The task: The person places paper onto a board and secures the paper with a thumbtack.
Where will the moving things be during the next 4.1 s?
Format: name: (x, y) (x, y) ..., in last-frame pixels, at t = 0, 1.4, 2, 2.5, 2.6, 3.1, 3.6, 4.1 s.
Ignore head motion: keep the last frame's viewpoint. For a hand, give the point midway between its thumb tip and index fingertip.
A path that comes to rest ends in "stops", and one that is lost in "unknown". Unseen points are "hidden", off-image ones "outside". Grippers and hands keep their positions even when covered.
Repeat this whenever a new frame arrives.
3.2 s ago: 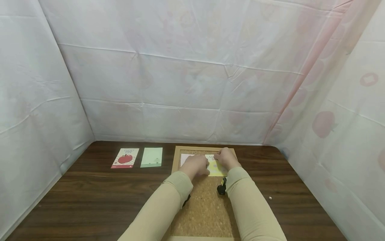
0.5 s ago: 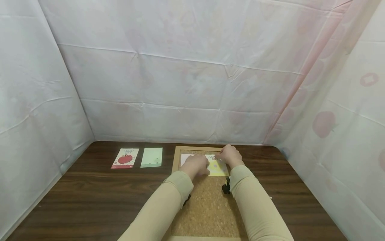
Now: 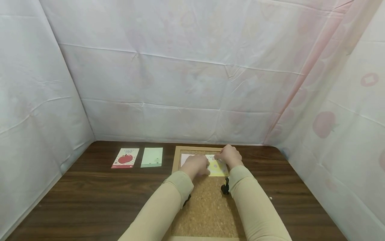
right hand: (218, 159) (217, 159) (217, 159) (217, 158) (218, 158) (223, 151) (226, 147) unknown

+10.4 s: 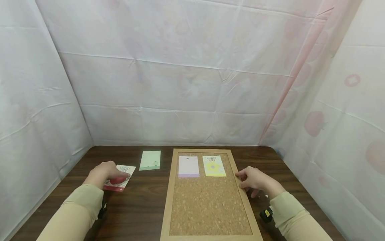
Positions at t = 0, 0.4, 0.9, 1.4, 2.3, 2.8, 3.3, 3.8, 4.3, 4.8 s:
red apple note paper: (119, 178) (119, 178) (119, 178) (121, 177) (121, 174) (120, 174) (118, 173) (121, 164) (126, 155) (134, 150)
left hand: (119, 178) (120, 180) (120, 179) (120, 179) (117, 176) (115, 176) (109, 171) (112, 161) (117, 152) (124, 147)

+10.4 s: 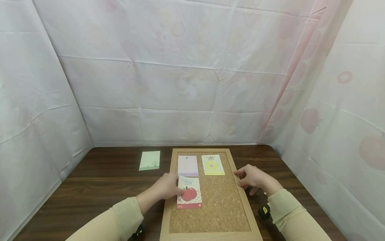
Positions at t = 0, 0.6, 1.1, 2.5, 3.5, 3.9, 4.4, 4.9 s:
right hand: (237, 180) (236, 181) (237, 180) (237, 180) (237, 173) (244, 165) (253, 171) (259, 178)

